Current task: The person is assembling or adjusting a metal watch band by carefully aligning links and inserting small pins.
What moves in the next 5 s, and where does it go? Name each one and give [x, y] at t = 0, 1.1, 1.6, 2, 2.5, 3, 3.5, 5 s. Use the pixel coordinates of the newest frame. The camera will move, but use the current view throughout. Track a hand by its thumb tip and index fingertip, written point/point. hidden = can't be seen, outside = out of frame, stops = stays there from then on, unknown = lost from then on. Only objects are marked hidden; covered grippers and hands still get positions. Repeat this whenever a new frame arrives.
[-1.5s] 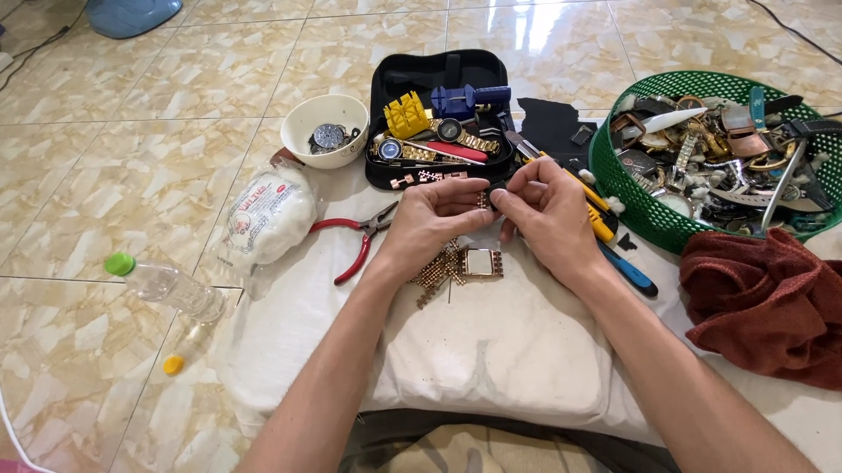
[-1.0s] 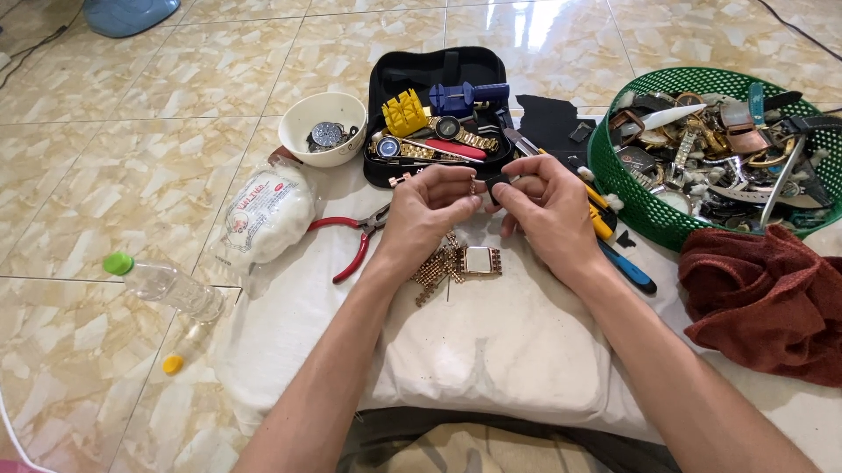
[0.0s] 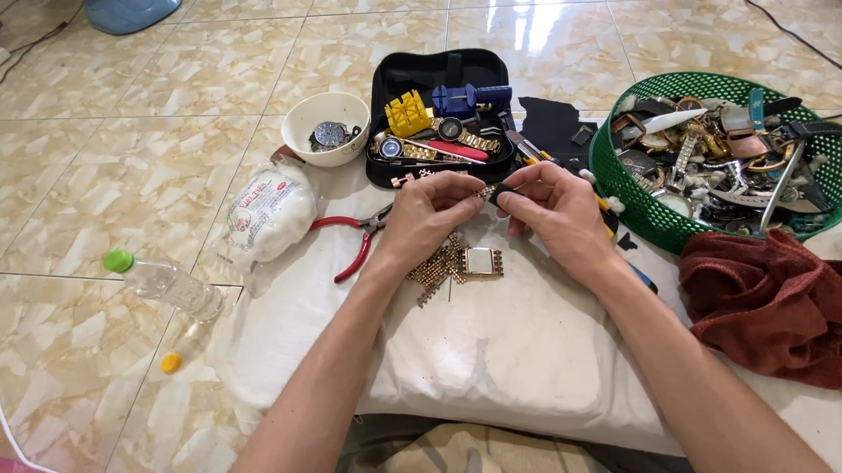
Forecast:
right hand: [504, 204]/[504, 186] [502, 209]/[502, 198] [504, 201]/[503, 191] [502, 201]/[502, 192] [506, 201]/[519, 185] [499, 203]/[520, 192] [506, 197]/[525, 190] [500, 205]/[512, 202]

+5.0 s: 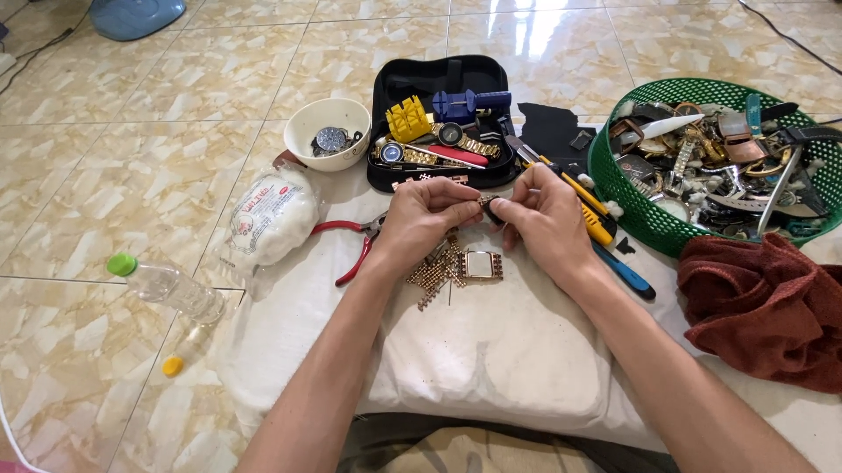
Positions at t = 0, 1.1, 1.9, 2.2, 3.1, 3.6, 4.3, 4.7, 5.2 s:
small black abrasive pad: [491, 209] [489, 208] [497, 198] [500, 195] [493, 207] [499, 196] [493, 201] [487, 207] [502, 195]
right hand: [498, 206]/[510, 203] [498, 206]/[508, 200] [498, 205]/[492, 185] [500, 203]/[501, 176] [499, 211]/[493, 198] [508, 199]/[505, 187] [498, 203]/[504, 190] [496, 209]/[508, 207] [507, 194]/[518, 195]

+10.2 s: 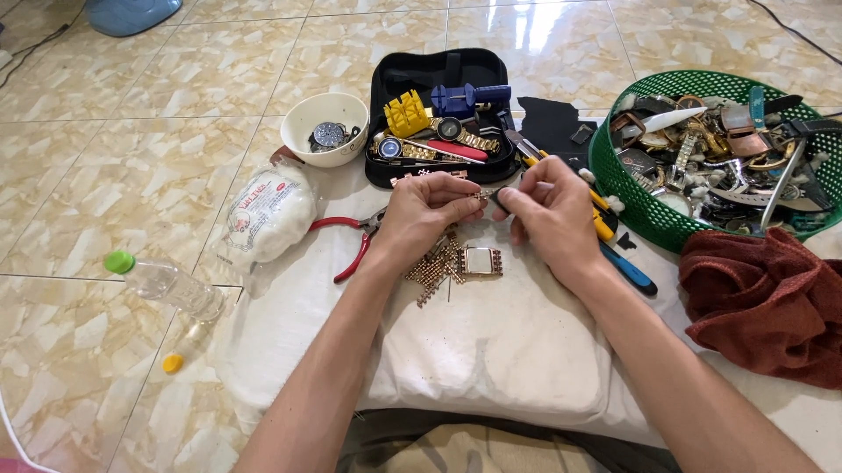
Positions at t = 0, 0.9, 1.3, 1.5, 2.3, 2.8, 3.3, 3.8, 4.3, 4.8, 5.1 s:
small black abrasive pad: [499, 198] [497, 201] [502, 197] [491, 203] [496, 198] [491, 202] [497, 199] [489, 205] [499, 198] [486, 210] [498, 197]
right hand: [503, 196]/[515, 190] [503, 198]/[513, 192] [502, 196]/[509, 188] [498, 199]/[504, 193] [505, 190]/[512, 186] [498, 198]/[505, 192] [502, 196]/[510, 191] [495, 205]/[505, 198] [502, 193]/[512, 189] [492, 211]/[501, 205] [503, 193]/[511, 188]

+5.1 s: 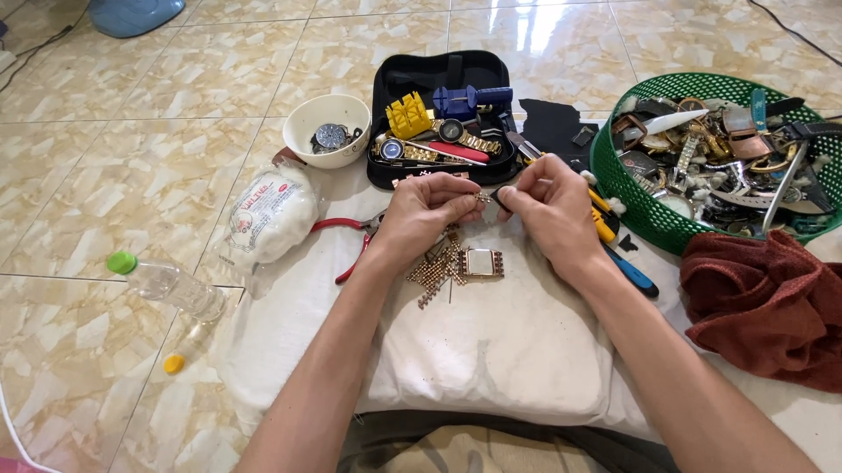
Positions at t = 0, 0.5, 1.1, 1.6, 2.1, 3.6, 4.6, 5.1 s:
small black abrasive pad: [499, 197] [487, 202] [501, 196] [490, 201] [496, 199] [486, 208] [484, 208] [489, 200]
right hand: [503, 193]/[511, 188] [492, 201]/[496, 191] [504, 190]/[513, 177] [496, 197]/[513, 182] [500, 194]/[517, 180] [491, 210]/[501, 200] [490, 209]/[500, 203] [491, 203]/[507, 196]

